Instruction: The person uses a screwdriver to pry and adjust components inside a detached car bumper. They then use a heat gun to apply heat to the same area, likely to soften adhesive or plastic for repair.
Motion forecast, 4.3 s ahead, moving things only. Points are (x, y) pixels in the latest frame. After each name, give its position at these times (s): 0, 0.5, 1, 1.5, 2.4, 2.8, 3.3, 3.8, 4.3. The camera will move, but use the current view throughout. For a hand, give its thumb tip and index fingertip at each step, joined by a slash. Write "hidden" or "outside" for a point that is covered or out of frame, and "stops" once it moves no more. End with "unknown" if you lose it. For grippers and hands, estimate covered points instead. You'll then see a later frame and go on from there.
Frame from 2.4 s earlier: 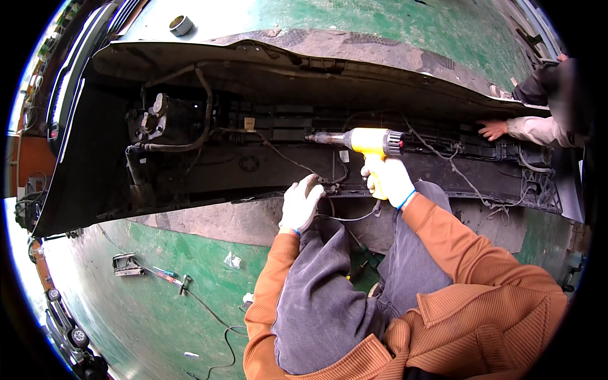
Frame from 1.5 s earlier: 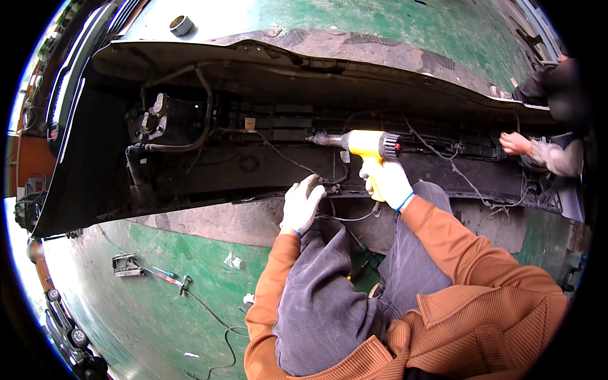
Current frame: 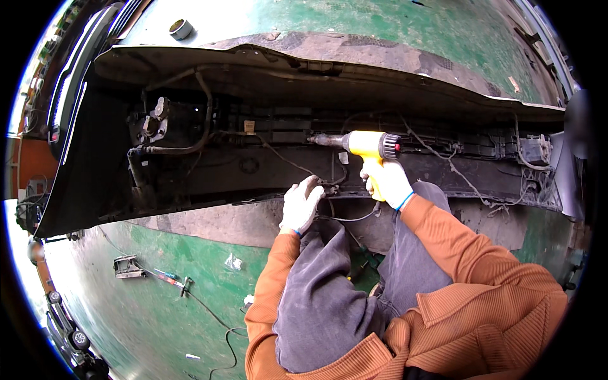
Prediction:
yellow heat gun: (364, 143) (362, 143) (359, 144) (372, 138) (386, 140) stops
right hand: (365, 164)/(365, 172) (364, 166)/(363, 171) (360, 167)/(360, 171) (372, 160)/(370, 163) (384, 152)/(383, 161) stops

